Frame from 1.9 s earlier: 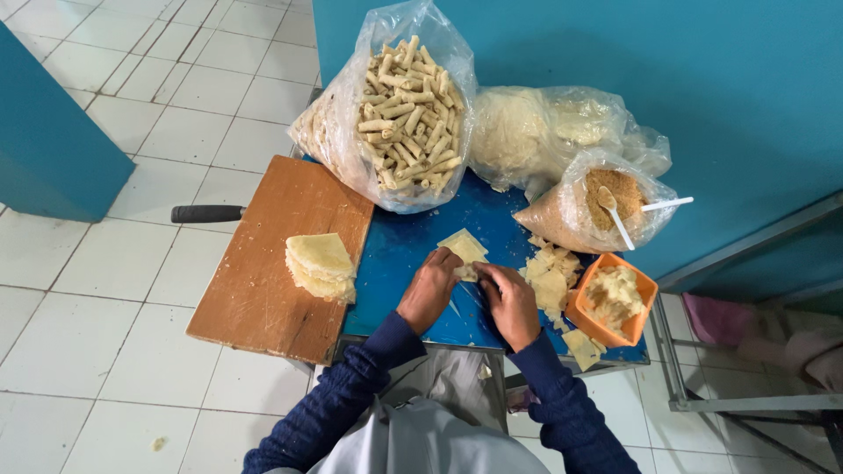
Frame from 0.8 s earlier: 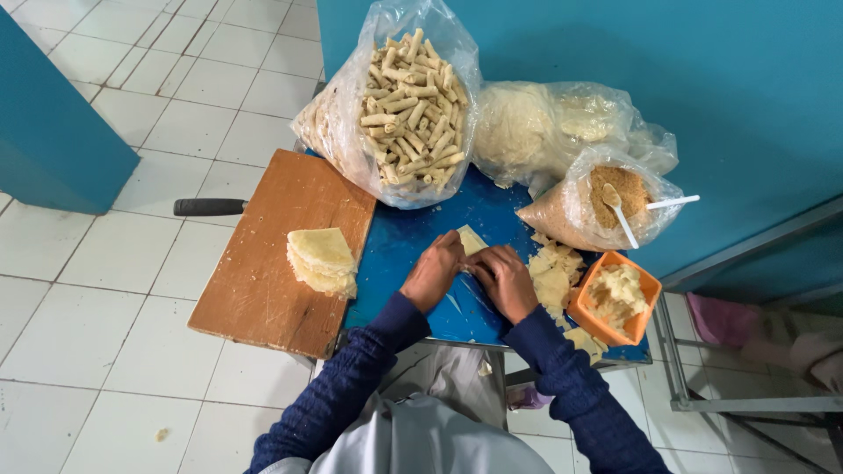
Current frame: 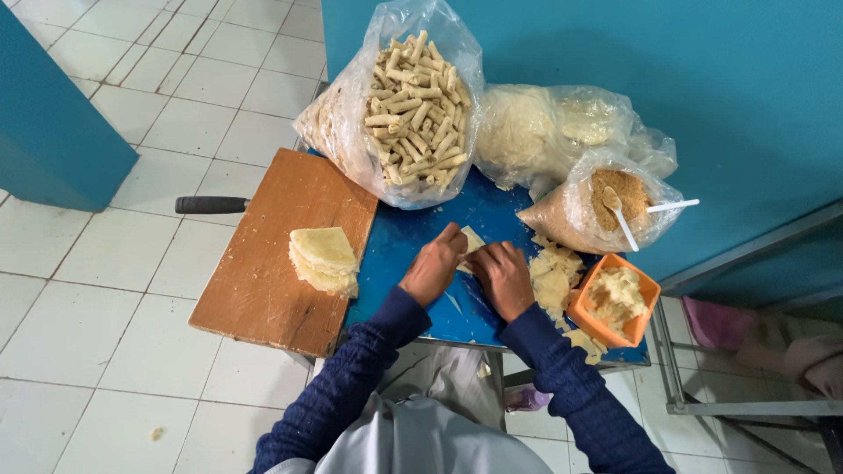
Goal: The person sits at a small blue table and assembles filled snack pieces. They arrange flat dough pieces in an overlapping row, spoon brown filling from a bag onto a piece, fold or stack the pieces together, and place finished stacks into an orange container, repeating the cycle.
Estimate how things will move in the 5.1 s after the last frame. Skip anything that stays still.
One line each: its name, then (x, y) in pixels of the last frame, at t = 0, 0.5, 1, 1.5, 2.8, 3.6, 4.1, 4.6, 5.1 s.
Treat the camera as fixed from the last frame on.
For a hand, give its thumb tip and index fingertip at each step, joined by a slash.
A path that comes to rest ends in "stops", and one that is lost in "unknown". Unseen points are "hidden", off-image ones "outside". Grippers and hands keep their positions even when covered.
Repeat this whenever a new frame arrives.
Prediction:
white plastic spoon: (620, 217) (620, 217) (620, 217) (620, 217) (614, 227) (484, 260) (490, 261) (504, 251) (611, 221)
thin dough wrapper: (466, 255) (466, 246) (468, 241) (493, 152) hidden hidden hidden hidden hidden
left hand: (460, 252)/(464, 250) (453, 273)/(456, 261) (450, 284)/(460, 266) (451, 279)/(467, 260) (439, 280)/(457, 259) (439, 258)/(447, 246) (441, 265)/(457, 249) (443, 256)/(436, 249) (444, 252)/(443, 251)
right hand: (468, 259)/(471, 254) (479, 254)/(465, 229) (463, 243)/(454, 214) (514, 158)/(514, 129) (629, 244)/(628, 235) (504, 267)/(498, 260) (512, 264)/(507, 260) (527, 261)/(522, 253) (623, 227)/(621, 221)

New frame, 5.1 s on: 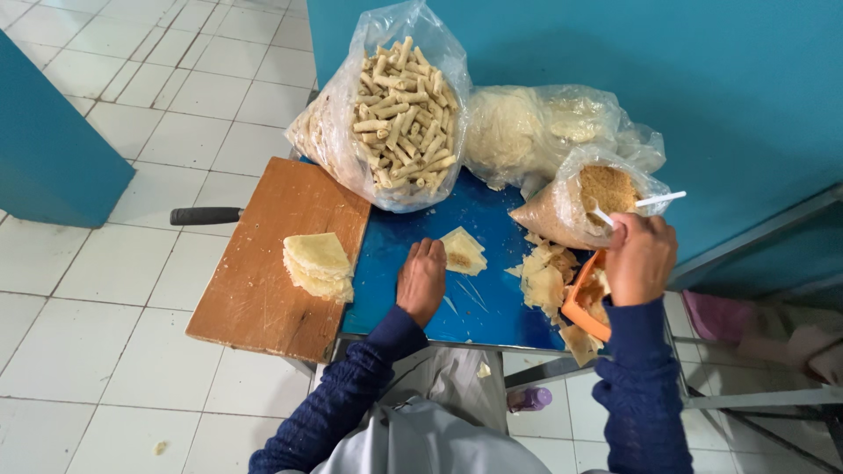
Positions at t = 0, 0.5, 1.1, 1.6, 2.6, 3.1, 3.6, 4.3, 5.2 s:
thin dough wrapper: (461, 253) (461, 254) (463, 255) (461, 258) (464, 248) (466, 247) (466, 245) (468, 237) hidden
left hand: (441, 254)/(440, 253) (442, 264)/(443, 246) (448, 259)/(448, 237) (464, 271)/(461, 247) (459, 252)/(458, 253) (459, 243)/(461, 244) (462, 247)/(466, 242) (452, 274)/(462, 257) (454, 239)/(443, 225)
right hand: (618, 222)/(616, 217) (489, 265)/(491, 260) (483, 261)/(482, 258) (473, 267)/(472, 260) (465, 257)/(465, 250) (466, 250)/(463, 242) (468, 251)/(467, 241) (483, 232)/(461, 208) (589, 147)/(581, 132)

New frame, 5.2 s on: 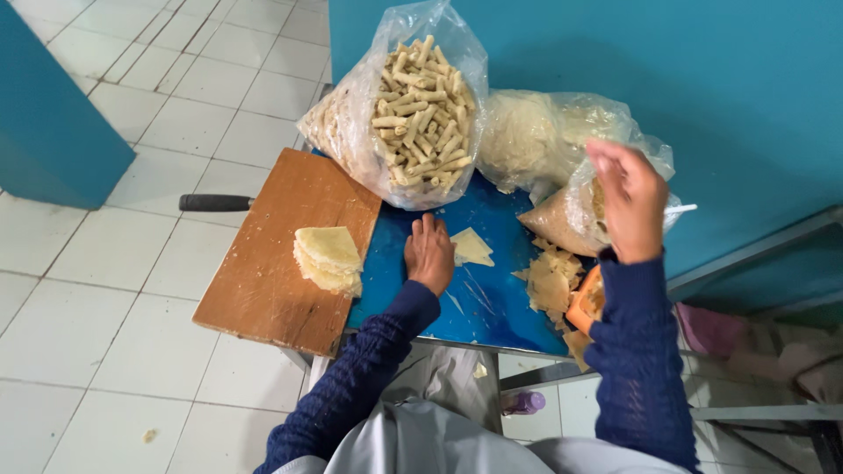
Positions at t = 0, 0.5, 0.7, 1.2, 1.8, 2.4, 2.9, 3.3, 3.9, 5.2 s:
white plastic spoon: (610, 229) (609, 227) (615, 234) (605, 241) (479, 294) (480, 302) (627, 221) (611, 226) stops
thin dough wrapper: (469, 248) (473, 250) (490, 255) (459, 288) stops
left hand: (457, 240)/(446, 225) (458, 240)/(462, 225) (480, 249)/(479, 240) (442, 287)/(437, 275) (439, 291)/(440, 276) (444, 291)/(446, 275) (456, 306)/(454, 279) (451, 303)/(453, 281) (448, 292)/(455, 283) (457, 287)/(455, 282)
right hand: (597, 156)/(591, 141) (618, 235)/(622, 229) (629, 242)/(629, 237) (623, 258)/(619, 250) (500, 301)/(497, 296) (508, 314)/(495, 301) (638, 241)/(635, 233) (509, 298)/(507, 289) (472, 308)/(479, 291) (465, 292)/(468, 288)

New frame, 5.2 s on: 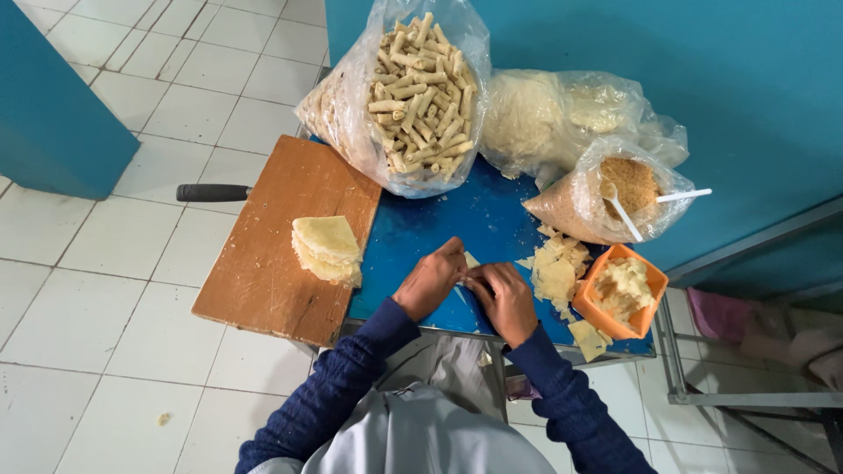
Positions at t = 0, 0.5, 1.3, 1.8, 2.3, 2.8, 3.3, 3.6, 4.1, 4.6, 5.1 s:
white plastic spoon: (620, 211) (620, 211) (620, 211) (620, 211) (617, 208) (614, 206) (625, 223) (638, 220) (514, 267) (478, 283) (479, 295)
thin dough wrapper: hidden hidden (469, 271) (469, 271) (469, 271) (495, 272) (462, 283) stops
left hand: (462, 274)/(461, 269) (463, 266)/(461, 265) (457, 278)/(449, 257) (458, 275)/(448, 264) (459, 269)/(456, 263) (486, 273)/(485, 263) (444, 284)/(445, 268) (440, 285)/(443, 269) (438, 288)/(441, 267) (433, 279)/(436, 259) (443, 281)/(442, 261)
right hand: (470, 279)/(473, 275) (471, 278)/(476, 271) (489, 274)/(475, 250) (477, 255)/(473, 247) (591, 166)/(585, 147) (631, 229)/(635, 221) (648, 242)/(648, 234) (665, 245)/(661, 236) (552, 288)/(541, 278) (516, 292)/(508, 284) (520, 313)/(509, 298)

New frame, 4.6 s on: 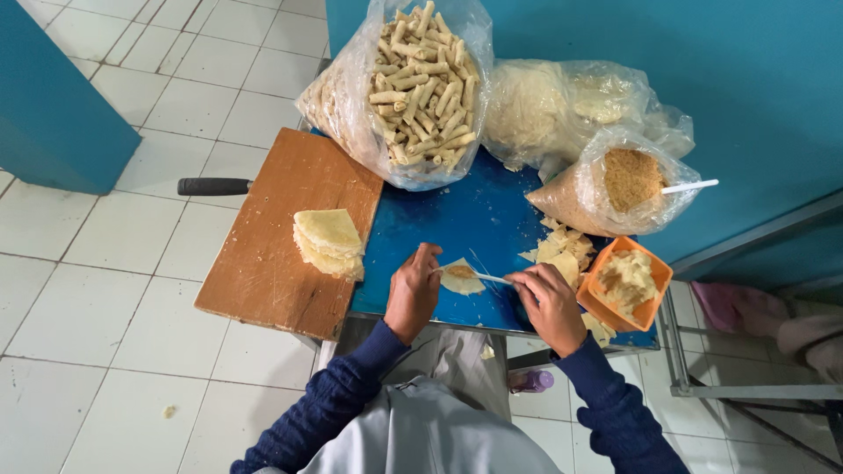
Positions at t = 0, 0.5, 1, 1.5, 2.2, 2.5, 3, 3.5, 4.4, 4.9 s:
white plastic spoon: (481, 276) (482, 288) (639, 219) (624, 210) stops
thin dough wrapper: (460, 278) (461, 278) (465, 277) (466, 277) (464, 273) (463, 275) (463, 270) (461, 270) (465, 258) (479, 247)
left hand: (435, 272)/(438, 252) (445, 274)/(444, 254) (450, 290)/(453, 269) (453, 286)/(455, 271) (455, 286)/(457, 278) (454, 270)/(455, 271) (456, 275)/(453, 273) (456, 263)/(452, 263) (453, 259)/(458, 252) (436, 264)/(441, 246)
right hand: (519, 285)/(511, 277) (523, 306)/(512, 291) (664, 251)/(662, 239) (494, 297)/(491, 289) (474, 280)/(475, 276) (473, 276)/(474, 273) (465, 282)/(471, 276) (470, 275)/(472, 268) (478, 269)/(471, 257) (491, 252)/(479, 246)

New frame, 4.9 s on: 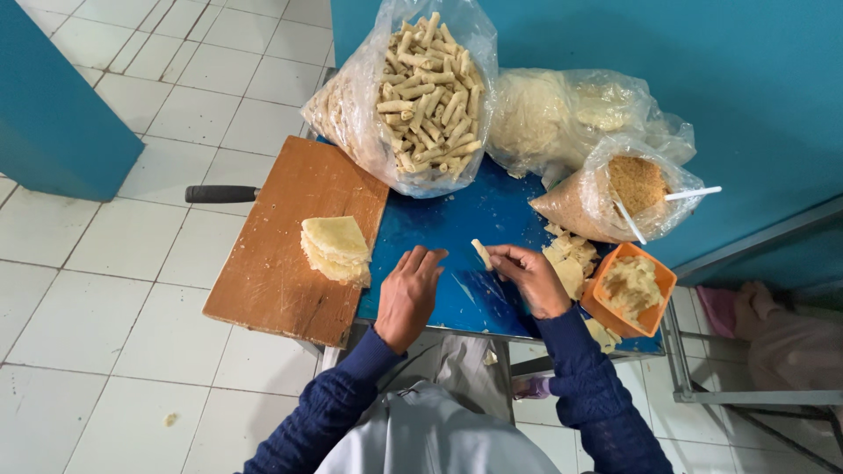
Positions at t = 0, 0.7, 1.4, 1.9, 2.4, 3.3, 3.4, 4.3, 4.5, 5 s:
thin dough wrapper: (482, 254) (471, 128) hidden hidden hidden hidden hidden hidden hidden hidden
small stack of dough wrappers: hidden (335, 226) (339, 234) (409, 233) (451, 259) (447, 265) (450, 265) stops
left hand: (439, 271)/(444, 254) (371, 255)/(373, 236) (323, 254)/(322, 243) (413, 251)/(404, 239) (451, 265)/(445, 255) (432, 258)/(438, 255) (431, 257)/(441, 257) (459, 269)/(449, 264) (457, 269)/(449, 266) (455, 267)/(455, 262)
right hand: (493, 259)/(481, 252) (499, 184)/(477, 161) (351, 237)/(355, 223) (429, 252)/(432, 241) (469, 265)/(467, 262) (493, 242)/(488, 226) (493, 248)/(488, 235) (475, 269)/(468, 269) (469, 271)/(467, 270) (466, 274)/(468, 272)

